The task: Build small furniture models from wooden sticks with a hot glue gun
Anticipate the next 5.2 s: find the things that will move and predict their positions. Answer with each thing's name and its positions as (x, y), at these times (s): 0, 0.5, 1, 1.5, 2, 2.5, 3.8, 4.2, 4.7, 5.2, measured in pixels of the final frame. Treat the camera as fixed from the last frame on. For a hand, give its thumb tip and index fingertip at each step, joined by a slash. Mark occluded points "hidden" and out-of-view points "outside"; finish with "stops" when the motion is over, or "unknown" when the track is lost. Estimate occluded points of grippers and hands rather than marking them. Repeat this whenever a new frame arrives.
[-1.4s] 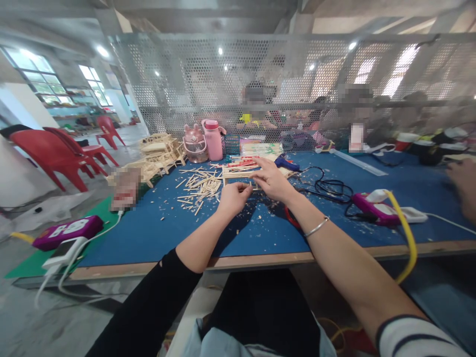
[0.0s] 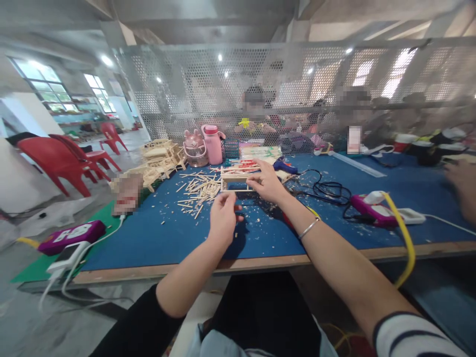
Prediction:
left hand: (236, 193)/(237, 192) (249, 187)/(251, 190) stops
right hand: (248, 182)/(247, 183) (249, 181)/(247, 182) (257, 175)/(252, 170) (258, 177)/(253, 169) (258, 177)/(251, 173) (257, 179)/(251, 178) (252, 183)/(248, 184) (251, 184)/(248, 185) (259, 176)/(251, 173) (257, 183)/(249, 184)

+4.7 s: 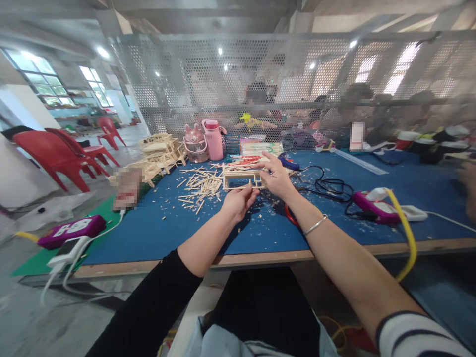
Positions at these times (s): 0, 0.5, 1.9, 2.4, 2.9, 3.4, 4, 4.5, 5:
right hand: (260, 173)/(253, 169) (258, 179)/(250, 180) (262, 172)/(260, 163) (262, 172)/(259, 165) (263, 169)/(263, 158) (272, 173)/(266, 170) (276, 162)/(274, 163) (283, 155)/(287, 149) (281, 169)/(289, 164)

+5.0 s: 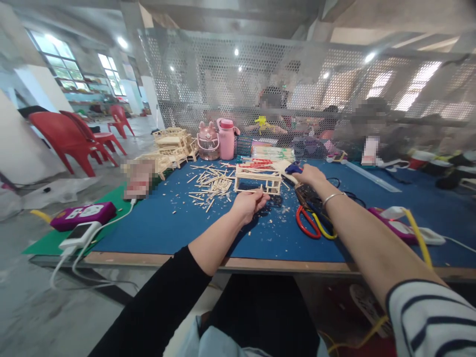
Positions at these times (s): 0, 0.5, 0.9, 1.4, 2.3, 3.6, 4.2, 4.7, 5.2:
blue hot glue gun: (296, 170) (326, 156) (290, 165) (268, 174) (308, 158) (312, 161) (313, 159) (304, 170) (293, 179)
short wooden stick: (261, 187) (261, 187) (261, 187) (260, 190) (258, 195) (233, 189) (231, 175) stops
left hand: (262, 191)/(265, 193) (262, 191)/(264, 192) (264, 190)/(266, 192) (267, 188)/(267, 189) (261, 192)/(266, 198) (242, 189)/(239, 190) (242, 183)/(233, 181) (244, 178)/(232, 181) (243, 177)/(231, 180)
right hand: (293, 175)/(301, 171) (315, 153)/(315, 160) (274, 178)/(273, 170) (265, 185)/(261, 170) (280, 178)/(284, 174) (285, 172)/(288, 173) (288, 169)/(291, 169) (297, 179)/(293, 184) (286, 187)/(284, 186)

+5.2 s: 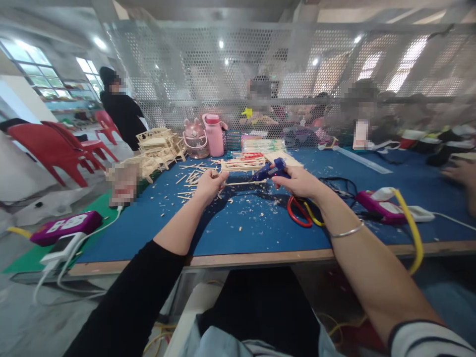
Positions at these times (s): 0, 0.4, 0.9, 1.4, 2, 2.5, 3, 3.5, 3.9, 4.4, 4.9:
blue hot glue gun: (273, 171) (272, 170) (273, 170) (278, 161) (280, 164) (288, 165) stops
short wooden stick: (216, 175) (216, 175) (215, 174) (215, 175) (219, 179) (221, 176) (238, 174) (256, 172) (255, 179) stops
left hand: (230, 173)/(218, 177) (230, 173)/(218, 177) (230, 174)/(218, 178) (230, 174)/(219, 177) (233, 179)/(224, 182) (233, 178)/(223, 183) (232, 180)/(233, 178) (230, 176)/(226, 172) stops
right hand: (273, 179)/(272, 179) (272, 179)/(272, 179) (273, 179)/(269, 174) (279, 168)/(279, 173) (287, 163)/(285, 160) (233, 167)/(225, 163) (222, 174)/(222, 173) (255, 170)/(255, 173) (255, 183)/(255, 186) (256, 184)/(256, 187) (255, 178)/(255, 181)

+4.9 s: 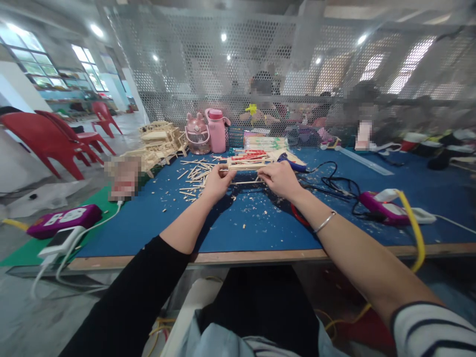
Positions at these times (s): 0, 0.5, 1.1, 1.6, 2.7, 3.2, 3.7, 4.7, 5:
wooden stick furniture frame: (247, 172) (247, 172) (248, 170) (251, 162) stops
left hand: (236, 172)/(230, 169) (237, 172)/(230, 169) (235, 170)/(230, 168) (227, 157)/(231, 163) (248, 166)/(253, 166) (254, 170)/(253, 168) (247, 166)/(247, 167) (255, 172)/(255, 172) (250, 167)/(253, 167)
right hand: (260, 176)/(259, 178) (258, 176)/(257, 178) (271, 165)/(269, 158) (270, 163)/(272, 164) (273, 163)/(275, 165) stops

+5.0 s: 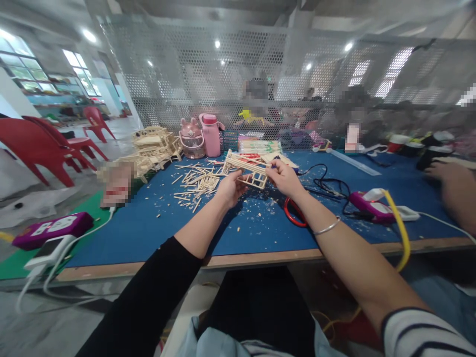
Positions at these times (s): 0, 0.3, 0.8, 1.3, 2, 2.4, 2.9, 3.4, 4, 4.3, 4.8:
left hand: (243, 171)/(246, 171) (239, 171)/(246, 169) (242, 174)/(248, 171) (243, 178)/(243, 179) (247, 177)/(243, 184) stops
right hand: (265, 169)/(267, 170) (266, 169)/(267, 165) (257, 175)/(250, 169) (250, 179)/(250, 179) (253, 177)/(251, 178) (253, 177)/(251, 179) (253, 178)/(250, 178) (256, 174)/(250, 173) (255, 178)/(249, 177) stops

